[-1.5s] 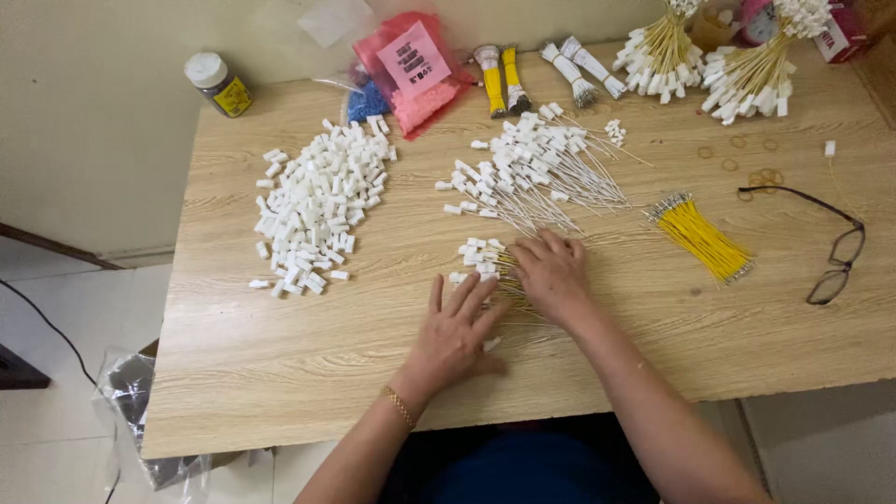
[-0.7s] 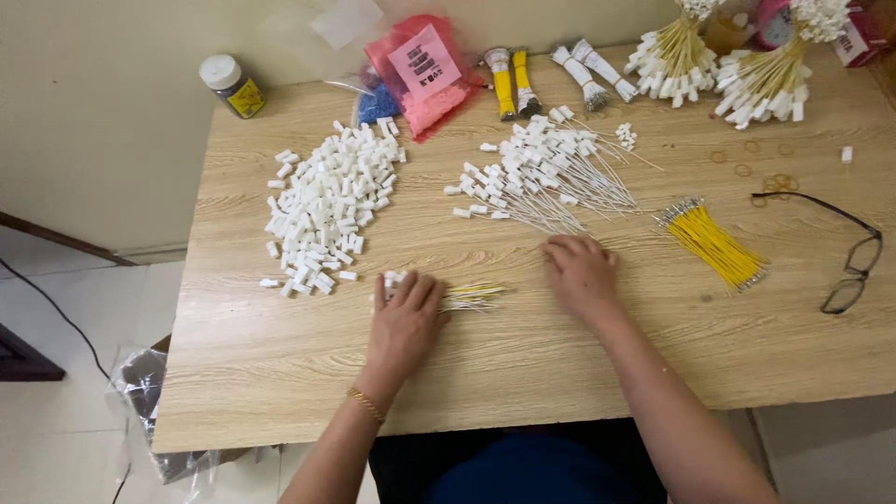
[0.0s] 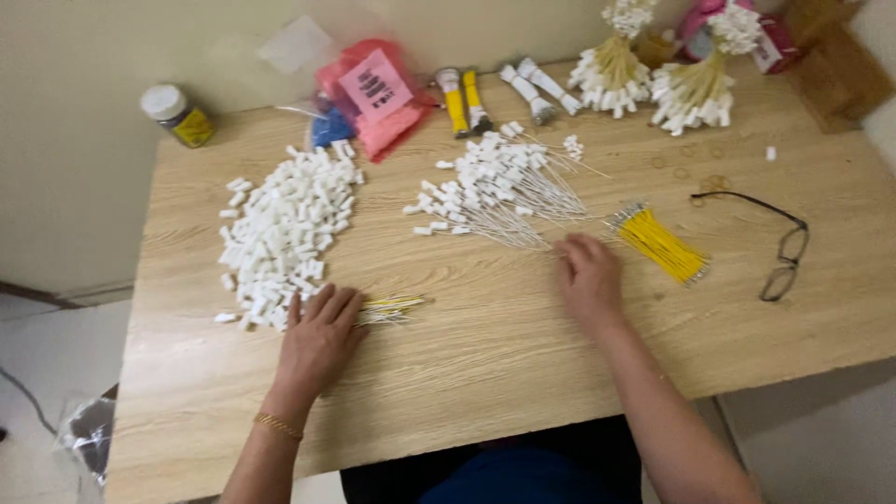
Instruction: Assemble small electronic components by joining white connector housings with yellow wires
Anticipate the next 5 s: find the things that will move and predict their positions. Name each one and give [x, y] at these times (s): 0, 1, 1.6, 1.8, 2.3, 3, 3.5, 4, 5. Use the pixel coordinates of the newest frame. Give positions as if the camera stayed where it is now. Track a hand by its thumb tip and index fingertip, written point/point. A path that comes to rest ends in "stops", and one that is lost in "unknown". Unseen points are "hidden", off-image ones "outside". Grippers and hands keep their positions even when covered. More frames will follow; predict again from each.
bunch of yellow and white wires with connectors: [350, 309] [342, 322] [334, 346] [341, 345] [354, 325] [325, 321] [328, 333] stops
pile of white wires with connectors: [493, 188] [506, 174] [507, 197] stops
small handful of yellow wires: hidden hidden hidden hidden hidden hidden hidden [650, 230] [501, 252]
white connector with wire: hidden hidden [464, 281] [464, 281] [464, 281] [464, 281] [459, 290] [458, 293] [478, 262]
left hand: [367, 331]/[363, 298] [492, 272]/[464, 210] [427, 345]/[407, 308] [447, 358]/[419, 314] [425, 401]/[434, 355] [403, 355]/[404, 346] [460, 300]/[458, 277] [457, 302]/[460, 291] [478, 272]/[480, 260]
right hand: [565, 256]/[558, 245] [494, 226]/[503, 189] [504, 241]/[509, 208] [480, 243]/[492, 206] [498, 262]/[507, 228] [507, 266]/[506, 240] [620, 249]/[637, 231] [638, 238]/[648, 240] [502, 254]/[498, 264]

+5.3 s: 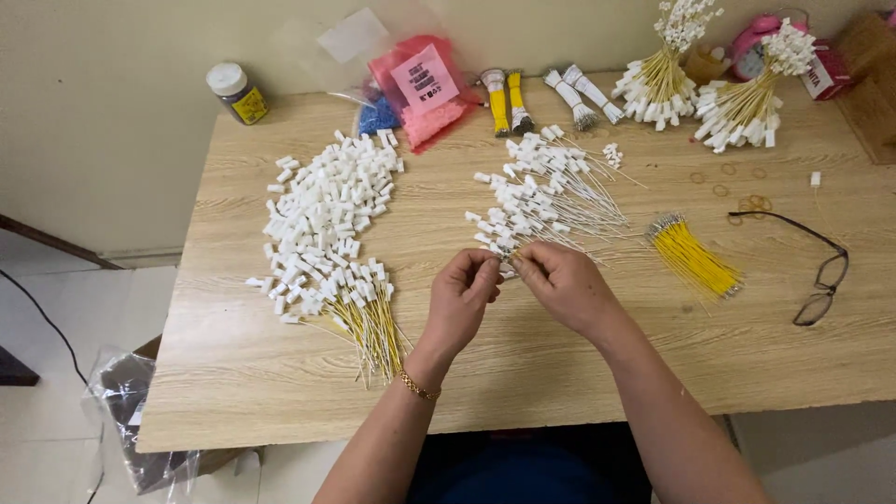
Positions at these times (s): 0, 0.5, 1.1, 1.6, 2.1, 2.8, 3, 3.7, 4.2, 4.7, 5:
small handful of yellow wires: [528, 259] [532, 263] [536, 266] [532, 268] [528, 268] [523, 262] [522, 261] [575, 243] [545, 262] [536, 265] [536, 265]
white connector with wire: [501, 260] [493, 261] [488, 263] [489, 265] [492, 266] [499, 267] [500, 266] [494, 304] stops
white connector with wire: hidden hidden hidden hidden hidden hidden hidden hidden [476, 253] [507, 266] [509, 266]
left hand: [494, 261]/[497, 259] [482, 257]/[490, 258] [472, 252]/[485, 259] [474, 251]/[484, 259] [478, 251]/[485, 262] [485, 252]/[493, 263] [489, 253]/[496, 265] [490, 283]/[483, 277] [481, 276]/[480, 269] [508, 269]/[507, 261] [505, 262]/[504, 262]
right hand: [517, 265]/[518, 272] [515, 270]/[515, 269] [517, 267]/[517, 263] [515, 275]/[515, 268] [515, 274]/[513, 269] [514, 271]/[517, 263] [515, 268]/[515, 264] [571, 246]/[566, 255] [534, 267]/[533, 264] [524, 269]/[523, 264] [520, 270]/[519, 268]

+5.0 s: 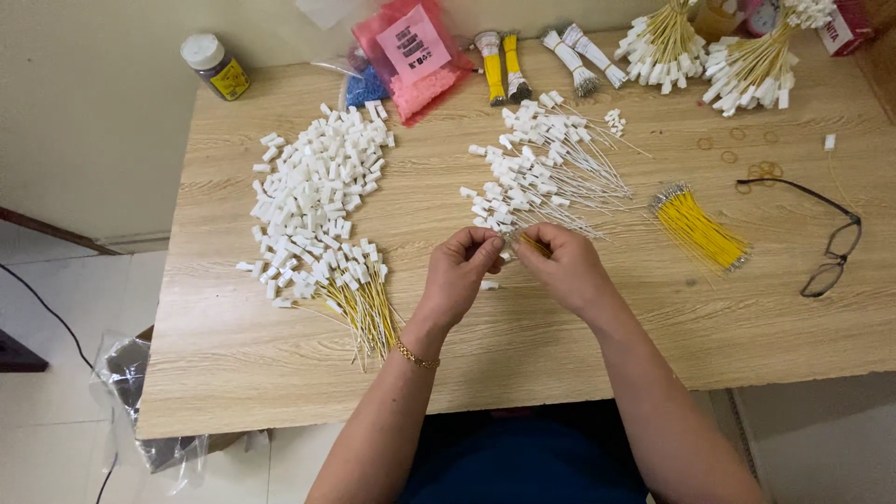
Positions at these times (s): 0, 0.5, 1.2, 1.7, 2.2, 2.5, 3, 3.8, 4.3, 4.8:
left hand: [500, 241]/[499, 240] [489, 235]/[488, 232] [492, 238]/[491, 234] [494, 237]/[497, 235] [483, 235]/[491, 232] [489, 240]/[495, 234] [491, 242]/[492, 240] [504, 261]/[499, 249] [503, 242]/[505, 238] [501, 243]/[503, 237]
right hand: [515, 250]/[515, 247] [518, 241]/[521, 239] [526, 242]/[524, 236] [524, 245]/[527, 243] [522, 248]/[526, 247] [515, 249]/[519, 251] [514, 255]/[517, 255] [537, 246]/[538, 251] [525, 252]/[524, 248] [519, 246]/[520, 244]

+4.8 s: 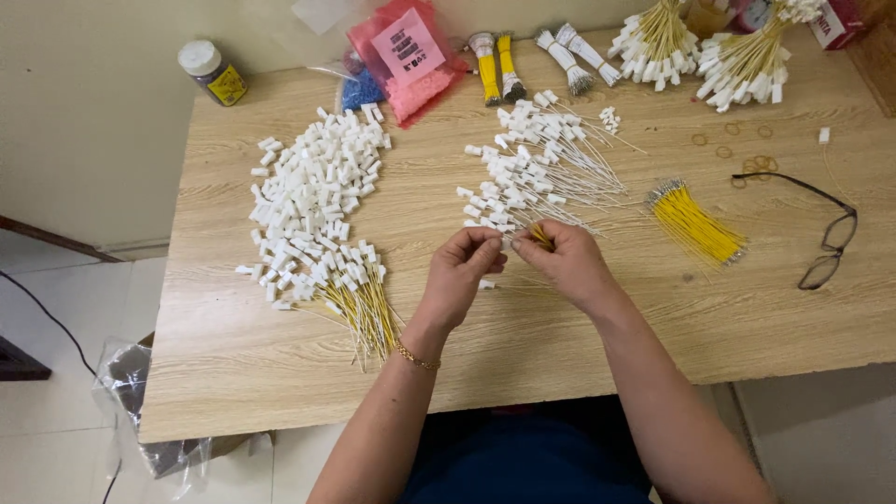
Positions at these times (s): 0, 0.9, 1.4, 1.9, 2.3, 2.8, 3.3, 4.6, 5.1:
small handful of yellow wires: [538, 237] [538, 239] [536, 238] [525, 240] [518, 252] [529, 235] [538, 237] [528, 244] [521, 241]
white connector with wire: [505, 242] [500, 246] [503, 248] [503, 253] [491, 256] [491, 256] [491, 256] hidden hidden
white connector with wire: hidden hidden hidden hidden [470, 232] [474, 234] [480, 232] [492, 247] [490, 249]
left hand: [497, 241]/[499, 236] [490, 245]/[496, 236] [494, 246]/[498, 239] [492, 250]/[495, 244] [468, 240]/[462, 229] [475, 240]/[476, 224] [482, 237]/[485, 220] [494, 254]/[498, 236] [492, 253]/[498, 238]
right hand: [514, 244]/[516, 242] [520, 247]/[526, 253] [515, 250]/[519, 251] [515, 257]/[526, 263] [517, 265]/[524, 273] [526, 243]/[521, 238] [516, 243]/[516, 238] [516, 252]/[518, 244] [512, 256]/[513, 252]

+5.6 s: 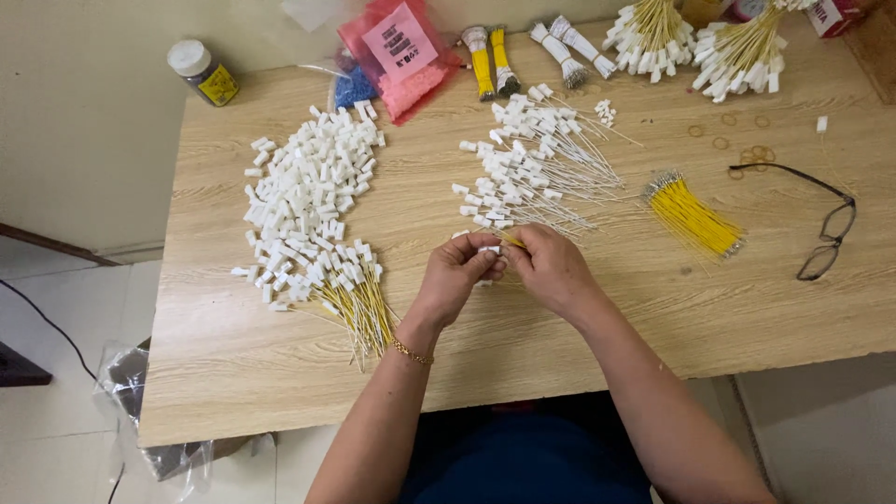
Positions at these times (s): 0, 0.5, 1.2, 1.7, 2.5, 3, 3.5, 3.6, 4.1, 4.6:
small handful of yellow wires: [512, 239] [522, 243] [536, 234] [527, 235] [531, 228] [532, 235] [531, 238] [529, 235] [516, 242] [517, 252]
white connector with wire: hidden hidden [485, 225] [504, 227] [486, 231] [493, 235] [496, 237] [496, 237] [490, 248] [481, 253]
left hand: [492, 254]/[497, 240] [496, 261]/[500, 245] [484, 234]/[482, 223] [501, 237]/[500, 224] [493, 236]/[490, 222] [486, 238]/[491, 224] [488, 238]/[493, 225] [488, 241]/[492, 227] [478, 241]/[480, 226] [465, 244]/[461, 234]
right hand: [508, 252]/[507, 248] [522, 244]/[522, 257] [526, 239]/[524, 237] [512, 233]/[511, 236] [516, 230]/[516, 225] [511, 238]/[514, 236] [515, 241]/[515, 242] [514, 241]/[512, 244] [507, 249]/[507, 248] [517, 264]/[517, 266]

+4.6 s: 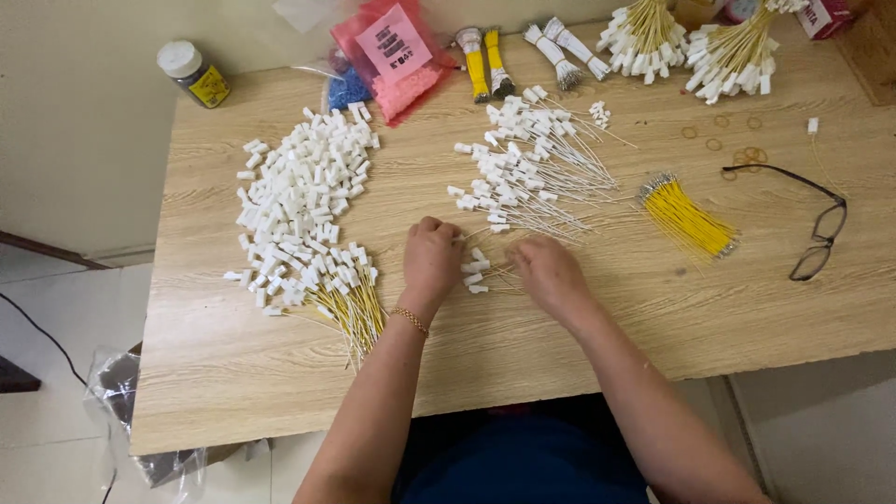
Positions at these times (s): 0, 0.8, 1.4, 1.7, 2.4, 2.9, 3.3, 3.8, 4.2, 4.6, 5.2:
small handful of yellow wires: [514, 253] [522, 235] [518, 232] [521, 228] [524, 223] [526, 227] [521, 231] [520, 230] [513, 242] [531, 227] [535, 222]
white connector with wire: [459, 238] [500, 225] [493, 228] [495, 225] [472, 228] [482, 226] [490, 232] [494, 233] [494, 249] hidden hidden
left hand: [462, 246]/[457, 235] [495, 230]/[497, 223] [488, 228]/[489, 230] [489, 228]/[489, 232] [483, 231]/[482, 217] [475, 229]/[483, 211] [481, 234]/[486, 217] [485, 229]/[488, 219] [488, 246]/[489, 238] [491, 237]/[486, 232] [495, 229]/[495, 218]
right hand: [514, 265]/[514, 267] [508, 237]/[510, 235] [500, 242]/[502, 226] [506, 227]/[504, 232] [511, 225]/[511, 226] [510, 233]/[513, 233] [501, 235]/[505, 238] [506, 240]/[508, 245] [507, 252]/[505, 254] [527, 226]/[520, 224] [525, 225]/[521, 217]

